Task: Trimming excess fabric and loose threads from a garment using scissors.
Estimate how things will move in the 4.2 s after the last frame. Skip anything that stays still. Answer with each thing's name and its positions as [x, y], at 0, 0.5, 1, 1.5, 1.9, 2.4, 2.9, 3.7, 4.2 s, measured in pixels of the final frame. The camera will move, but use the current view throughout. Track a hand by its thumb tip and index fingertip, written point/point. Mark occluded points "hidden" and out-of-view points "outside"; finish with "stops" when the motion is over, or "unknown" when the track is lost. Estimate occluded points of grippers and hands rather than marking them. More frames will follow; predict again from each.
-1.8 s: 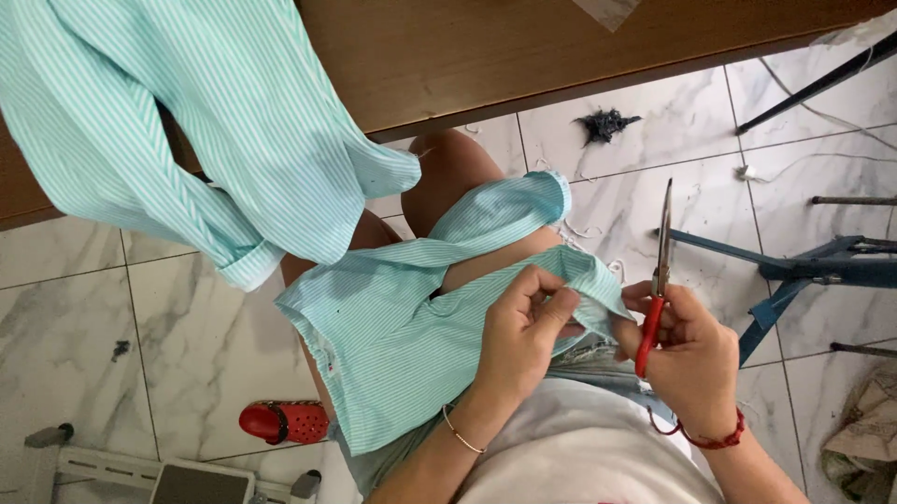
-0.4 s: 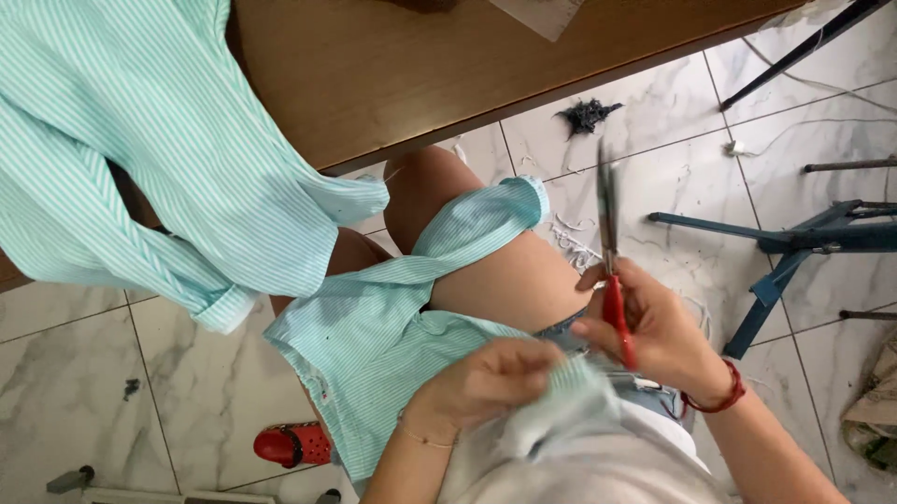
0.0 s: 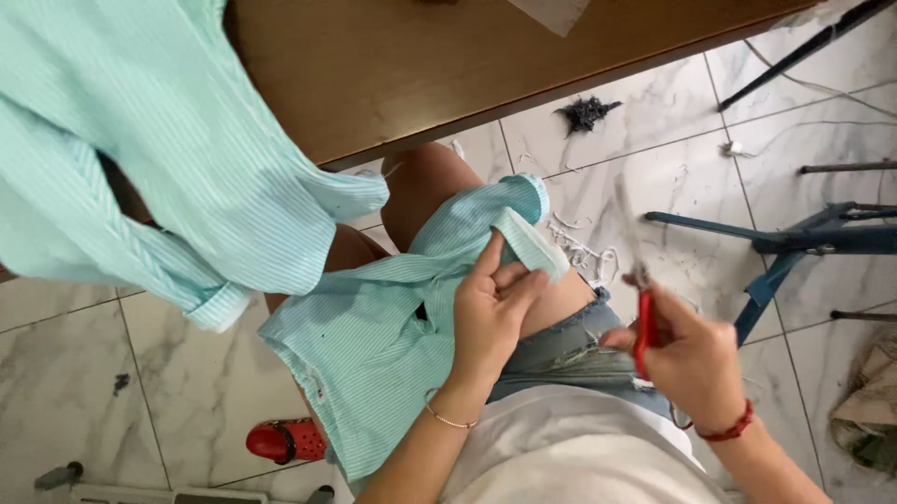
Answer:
red-handled scissors: [642, 287] [611, 305] [613, 306] [612, 301] [609, 298] [608, 300] [606, 298] [605, 304] [597, 292]
left hand: [546, 275]/[509, 221] [556, 266]/[516, 208] [562, 284]/[519, 210] [562, 284]/[524, 215] [562, 290]/[531, 217] [551, 261]/[539, 227] [573, 283]/[531, 218] [558, 266]/[527, 213] [571, 279]/[524, 217]
right hand: [605, 337]/[632, 289] [589, 355]/[629, 316] [591, 346]/[627, 314] [593, 349]/[625, 313] [586, 349]/[622, 307] [588, 346]/[619, 310] [579, 348]/[615, 303] [581, 348]/[610, 314] [573, 337]/[601, 296]

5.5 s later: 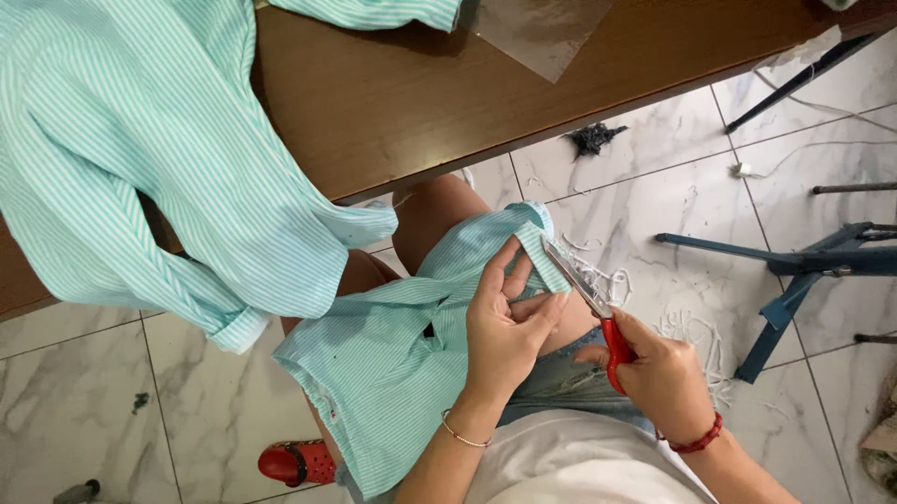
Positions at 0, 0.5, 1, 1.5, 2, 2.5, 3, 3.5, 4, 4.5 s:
red-handled scissors: [601, 311] [643, 263] [645, 257] [642, 325] [613, 334] [612, 327] [611, 323] [613, 324] [622, 317] [605, 306]
left hand: [565, 299]/[520, 241] [561, 354]/[568, 330] [576, 346]/[580, 348] [514, 283]/[501, 237] [505, 277]/[495, 226] [508, 277]/[502, 226] [507, 280]/[487, 237] [509, 280]/[491, 237] [524, 285]/[494, 233] [539, 294]/[508, 236]
right hand: [581, 352]/[608, 327] [591, 315]/[614, 298] [594, 292]/[621, 274] [615, 373]/[642, 342] [601, 385]/[634, 358] [597, 376]/[628, 346] [595, 370]/[629, 338] [594, 372]/[629, 340] [602, 365]/[633, 334] [580, 359]/[619, 323]

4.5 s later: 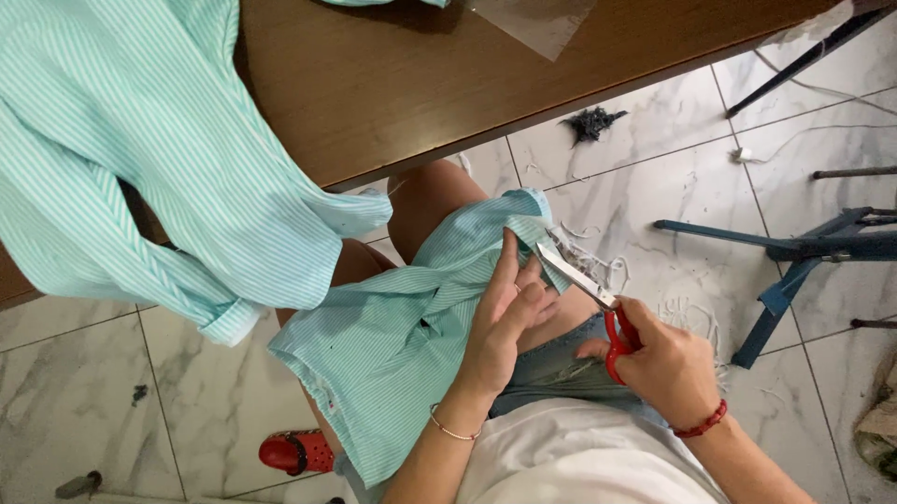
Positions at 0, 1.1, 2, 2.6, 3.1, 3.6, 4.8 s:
red-handled scissors: [604, 298] hidden [553, 376] stops
mint striped child's pants: [392, 339] [371, 356] [381, 356] [379, 355] [393, 341] [393, 338] [385, 335]
left hand: [537, 287]/[505, 228] [484, 261]/[495, 256] [532, 310]/[539, 287] [505, 347]/[521, 359] [552, 240]/[539, 258] [540, 265]/[533, 243] [542, 361]/[529, 344]

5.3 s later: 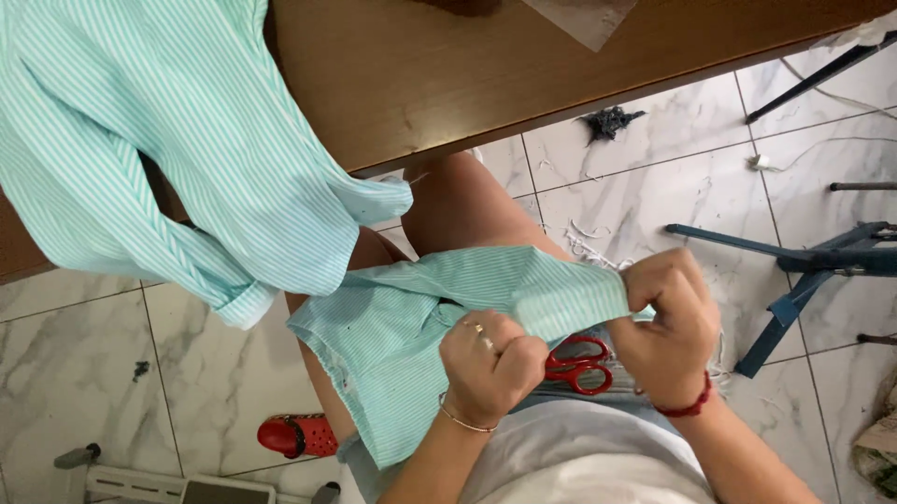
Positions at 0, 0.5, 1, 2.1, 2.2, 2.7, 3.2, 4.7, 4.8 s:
red-handled scissors: [563, 367] [563, 367] [570, 369] [643, 404] [642, 412] [634, 411] [629, 402] [683, 372] [685, 371]
mint striped child's pants: [413, 322] [408, 328] [414, 327] [417, 330] [420, 329] [417, 326] [421, 325] [435, 326] [435, 326]
left hand: [505, 334]/[525, 355] [540, 305]/[561, 329] [547, 343]/[551, 329] [540, 302]/[534, 316] [541, 304]/[538, 318] [537, 305]/[535, 321] [540, 331]/[530, 339] [582, 335]/[551, 302] [581, 334]/[550, 301]
right hand: [619, 281]/[638, 314] [592, 312]/[622, 325] [591, 365]/[565, 356] [675, 483]/[642, 463] [669, 487]/[633, 472] [670, 425]/[636, 476] [668, 425]/[629, 469] [673, 420]/[705, 377] [674, 414]/[706, 374]

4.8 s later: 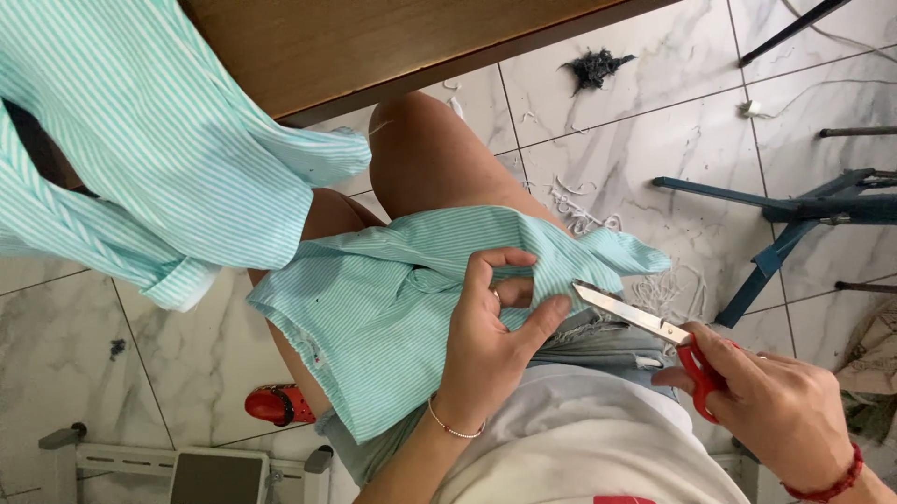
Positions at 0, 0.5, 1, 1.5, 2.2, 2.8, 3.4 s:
red-handled scissors: [674, 335] [707, 248] [765, 192] [626, 307] [684, 300] [696, 290] [515, 361]
left hand: [563, 302]/[530, 267] [562, 305]/[536, 249] [544, 306]/[522, 230] [561, 305]/[525, 230] [560, 262]/[522, 200] [552, 302]/[508, 220] [302, 324]/[294, 341]
right hand: [660, 377]/[695, 336] [616, 297]/[678, 282] [683, 214]/[729, 214] [582, 308]/[610, 305] [650, 358]/[695, 307] [678, 344]/[705, 311] [553, 357]/[507, 354]

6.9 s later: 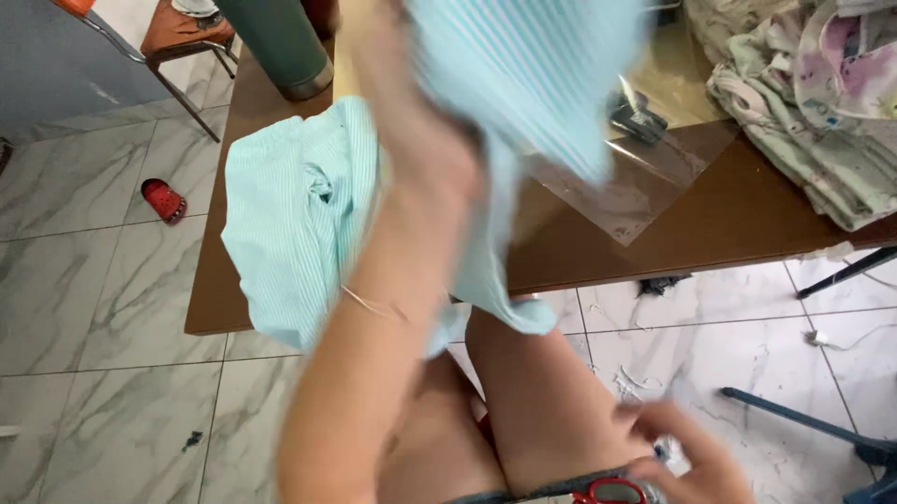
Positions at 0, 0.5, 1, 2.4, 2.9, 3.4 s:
mint striped child's pants: [519, 91] [677, 402] outside [576, 397] [562, 394] [554, 388]
left hand: [440, 59]/[448, 61] [552, 345]/[566, 325] outside/[810, 427] [542, 402]/[552, 403] [518, 392]/[522, 405] [502, 395]/[510, 395]
right hand: [648, 432]/[635, 412] [761, 435]/[749, 392] outside [596, 429]/[589, 413] [716, 395]/[753, 363] [570, 454]/[572, 448]

